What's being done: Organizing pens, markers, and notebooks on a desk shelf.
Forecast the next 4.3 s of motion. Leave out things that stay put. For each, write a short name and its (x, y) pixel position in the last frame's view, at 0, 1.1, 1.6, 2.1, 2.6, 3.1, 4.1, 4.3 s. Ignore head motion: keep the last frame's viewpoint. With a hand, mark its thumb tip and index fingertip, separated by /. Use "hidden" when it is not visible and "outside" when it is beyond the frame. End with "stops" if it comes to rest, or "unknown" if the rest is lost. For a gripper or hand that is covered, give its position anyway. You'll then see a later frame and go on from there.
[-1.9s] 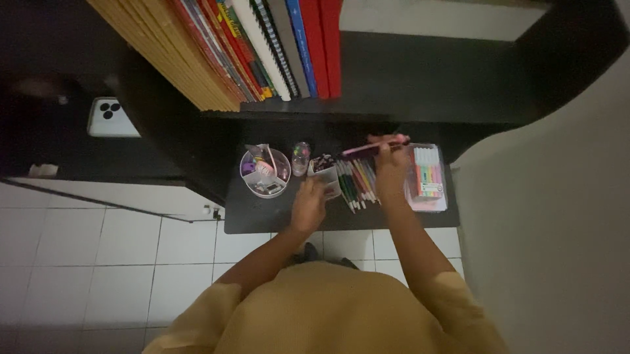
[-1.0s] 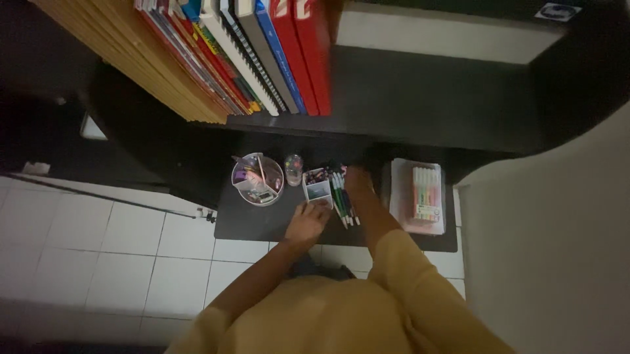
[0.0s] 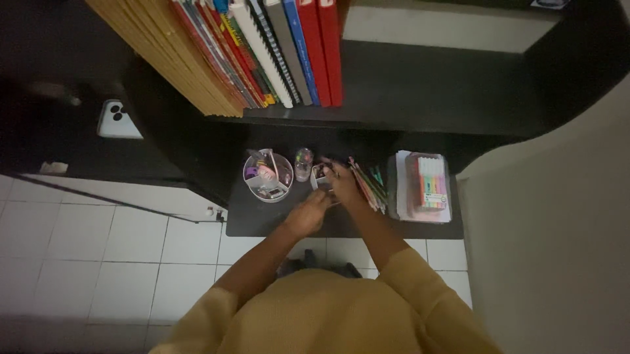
bunch of dark pens: (328, 168) (385, 160) (355, 161) hidden hidden hidden hidden hidden
right hand: (324, 170)/(323, 158) (401, 148)/(400, 147) (363, 156)/(368, 151) (348, 170)/(348, 158) (338, 165)/(342, 154) (312, 174)/(316, 160) (316, 176)/(309, 166) (323, 171)/(318, 164)

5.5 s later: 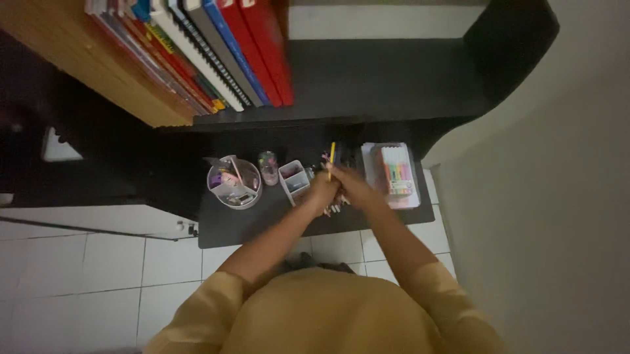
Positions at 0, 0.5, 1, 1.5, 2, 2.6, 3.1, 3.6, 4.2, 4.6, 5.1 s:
left hand: (336, 180)/(339, 181) (322, 194)/(323, 185) (301, 206)/(305, 191) (305, 208)/(310, 193) (294, 207)/(297, 196) (304, 196)/(298, 175) (302, 196)/(298, 172) (301, 193)/(301, 172) (299, 195)/(300, 177) (288, 201)/(289, 191) (286, 210)/(295, 196)
right hand: (330, 167)/(325, 178) (332, 171)/(338, 165) (327, 172)/(327, 158) (323, 179)/(323, 166) (302, 174)/(300, 172) (300, 173)/(305, 167) (305, 163)/(301, 160) (338, 143)/(336, 138) (320, 177)/(316, 164) (308, 159)/(302, 154) (294, 187)/(288, 168)

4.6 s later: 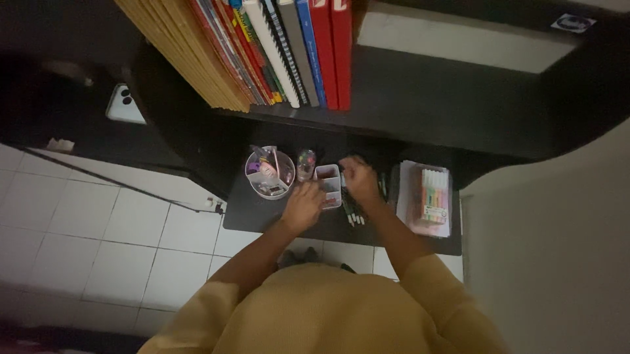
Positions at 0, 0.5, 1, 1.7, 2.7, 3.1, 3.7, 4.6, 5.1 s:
white three-compartment pen holder: (328, 186) (328, 186) (329, 189) (328, 190) (325, 190) (330, 191) (331, 200) stops
left hand: (319, 206)/(322, 196) (314, 213)/(326, 201) (311, 213)/(318, 204) (315, 209)/(322, 199) (311, 214)/(320, 202) (323, 212)/(324, 198) (323, 203)/(325, 180) (326, 205)/(326, 188) (326, 201)/(327, 186)
right hand: (347, 168)/(342, 162) (326, 193)/(323, 172) (321, 189)/(322, 178) (354, 157)/(351, 156) (333, 176)/(338, 178) (343, 185)/(346, 177) (343, 196)/(345, 183) (323, 201)/(323, 198) (326, 196)/(320, 198)

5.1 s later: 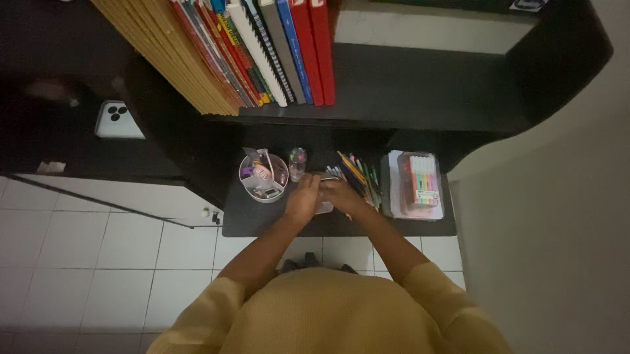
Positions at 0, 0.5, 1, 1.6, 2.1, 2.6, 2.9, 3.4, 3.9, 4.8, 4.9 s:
white three-compartment pen holder: (326, 195) (325, 189) (335, 184) (331, 188) (326, 189) stops
red pencil: hidden hidden hidden hidden (335, 178) (353, 173) (378, 175) hidden hidden hidden hidden
left hand: (319, 194)/(318, 179) (320, 199)/(322, 180) (336, 193)/(330, 160) (331, 199)/(324, 162) (330, 196)/(319, 163) (326, 196)/(314, 169) stops
right hand: (318, 189)/(313, 192) (338, 192)/(326, 184) (345, 195)/(344, 182) (341, 195)/(333, 185) (339, 188)/(339, 178) (360, 177)/(356, 173) (377, 177)/(379, 166) (364, 193)/(366, 179) (341, 196)/(326, 187) (346, 192)/(329, 184) (345, 189)/(335, 184)

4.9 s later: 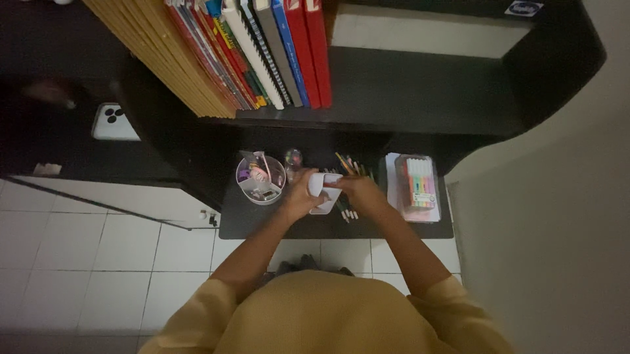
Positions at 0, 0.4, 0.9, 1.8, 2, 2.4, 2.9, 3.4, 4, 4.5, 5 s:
red pencil: hidden (331, 183) (336, 183) (370, 168) (368, 175) hidden hidden hidden hidden hidden hidden
left hand: (325, 198)/(316, 171) (327, 197)/(317, 169) (327, 198)/(315, 170) (320, 194)/(316, 175) (319, 196)/(314, 179) (313, 200)/(307, 185) (310, 201)/(305, 187) (311, 189)/(308, 186) (312, 189)/(307, 176) (323, 215)/(330, 198) (309, 215)/(319, 204)
right hand: (345, 189)/(335, 183) (337, 194)/(333, 186) (352, 187)/(346, 180) (373, 173)/(371, 169) (374, 173)/(371, 172) (359, 186)/(359, 184) (321, 206)/(312, 189) (331, 187)/(332, 185) (375, 179)/(373, 178) (358, 197)/(359, 175) (352, 201)/(353, 187)

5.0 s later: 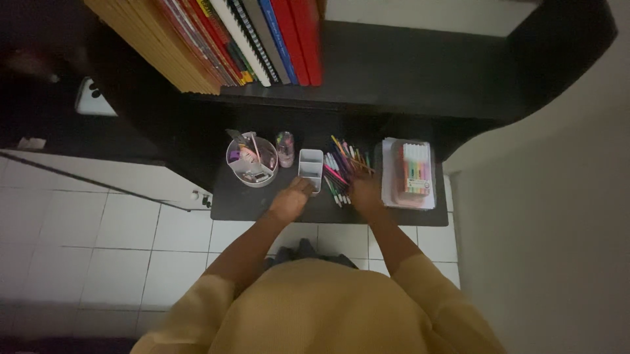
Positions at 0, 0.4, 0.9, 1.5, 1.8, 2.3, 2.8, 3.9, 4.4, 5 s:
bright pink pen: (336, 175) (336, 175) (336, 175) (336, 175) (336, 175) (338, 166) (340, 158) hidden hidden (343, 162)
green and white pen: hidden hidden hidden hidden hidden hidden (330, 190) (335, 138) (307, 152) (310, 152)
left hand: (302, 199)/(312, 188) (302, 208)/(317, 188) (303, 206)/(314, 191) (307, 210)/(316, 192) (310, 214)/(314, 197) (310, 205)/(319, 192) (309, 204)/(320, 189) (301, 191)/(307, 178) (297, 194)/(307, 184) (297, 194)/(306, 181)
right hand: (348, 186)/(349, 172) (343, 182)/(346, 183) (359, 165)/(363, 172) (340, 195)/(340, 193) (339, 191)/(340, 187) (336, 177)/(336, 169) (345, 170)/(345, 152) (326, 147)/(331, 142) (307, 157)/(311, 153) (319, 185)/(322, 182)

